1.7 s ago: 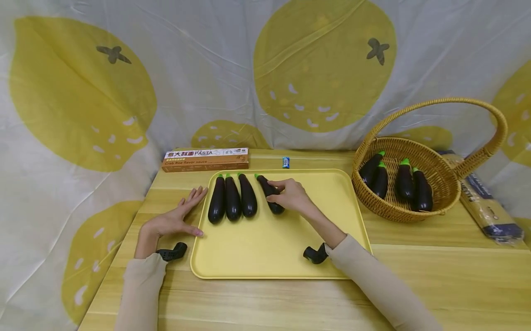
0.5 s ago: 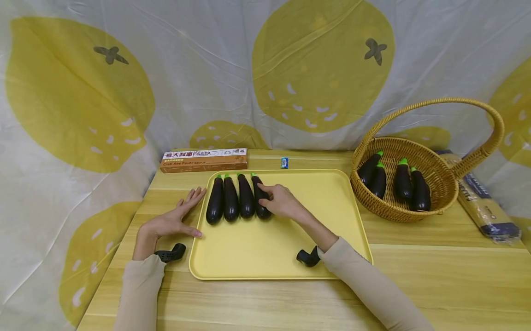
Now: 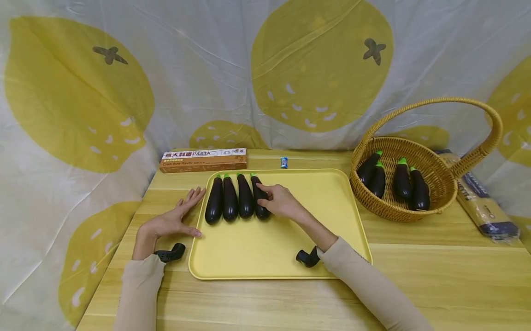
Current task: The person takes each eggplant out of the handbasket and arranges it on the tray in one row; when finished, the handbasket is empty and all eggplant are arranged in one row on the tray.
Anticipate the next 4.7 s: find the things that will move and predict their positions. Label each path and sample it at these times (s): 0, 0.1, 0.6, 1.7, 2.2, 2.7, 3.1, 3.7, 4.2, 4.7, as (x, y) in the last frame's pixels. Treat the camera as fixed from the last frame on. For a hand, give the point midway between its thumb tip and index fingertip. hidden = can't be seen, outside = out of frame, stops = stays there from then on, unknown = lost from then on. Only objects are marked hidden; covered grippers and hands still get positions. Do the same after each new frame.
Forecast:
dark purple eggplant: (419, 189) (419, 189) (419, 189) (419, 189) (419, 191) (417, 191) (415, 189) (408, 178) (391, 177) (385, 179)
right hand: (251, 192) (251, 192) (281, 182) (408, 166) (416, 169) (411, 178) (410, 177) (403, 163) (381, 164) (374, 166)

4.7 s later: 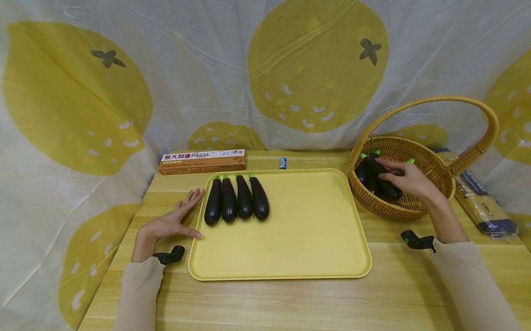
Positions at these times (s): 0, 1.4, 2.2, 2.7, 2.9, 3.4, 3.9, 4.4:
dark purple eggplant: (382, 178) (393, 189) (303, 194) (277, 194) (276, 193) stops
right hand: (372, 166) (386, 178) (294, 186) (267, 186) (265, 186) (266, 186) (266, 191) (267, 191)

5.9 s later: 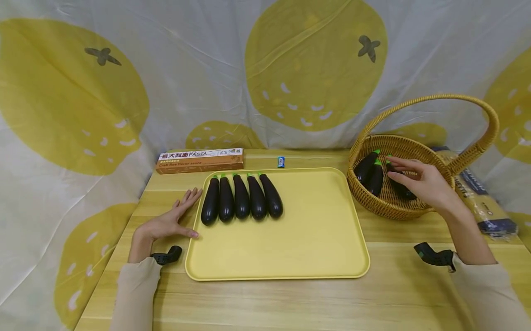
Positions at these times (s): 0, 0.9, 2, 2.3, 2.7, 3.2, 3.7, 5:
dark purple eggplant: (400, 184) (400, 180) (395, 179) (395, 179) (394, 178) (394, 175) (394, 171) (307, 193)
right hand: (384, 166) (396, 172) (391, 172) (395, 171) (395, 171) (394, 169) (393, 166) (304, 189)

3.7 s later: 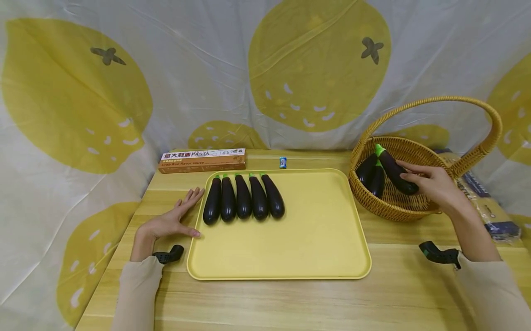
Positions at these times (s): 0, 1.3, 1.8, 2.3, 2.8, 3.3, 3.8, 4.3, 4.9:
dark purple eggplant: (397, 172) (311, 193) (297, 190) (295, 191) (295, 192) (292, 193) (289, 195) stops
right hand: (395, 167) (306, 190) (291, 187) (288, 189) (288, 189) (285, 188) (281, 188) stops

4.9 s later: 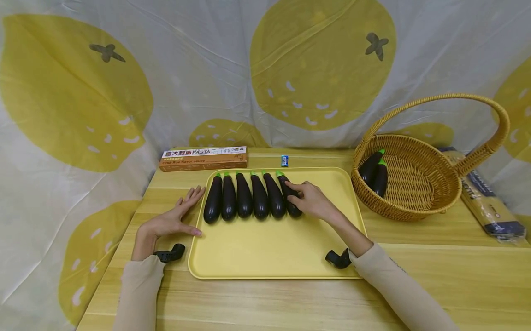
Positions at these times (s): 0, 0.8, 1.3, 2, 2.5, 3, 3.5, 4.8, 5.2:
dark purple eggplant: (379, 179) (379, 179) (379, 179) (382, 179) (381, 179) (385, 181) (394, 181) (404, 179) (412, 184)
right hand: (280, 189) (339, 173) (382, 165) (379, 169) (376, 171) (381, 174) (392, 174) (400, 171) (409, 176)

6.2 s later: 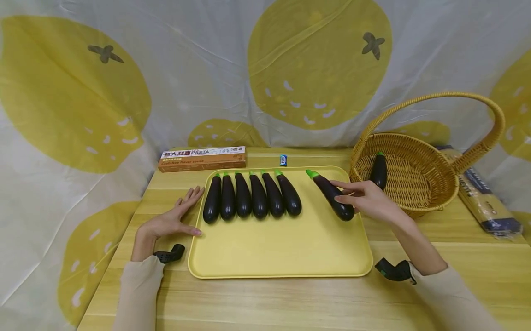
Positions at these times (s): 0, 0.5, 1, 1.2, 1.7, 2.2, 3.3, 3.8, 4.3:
dark purple eggplant: (332, 196) (311, 193) (308, 193) stops
right hand: (327, 190) (305, 187) (302, 188) (301, 187) (299, 187) (300, 188) (360, 168) (369, 167) (375, 169)

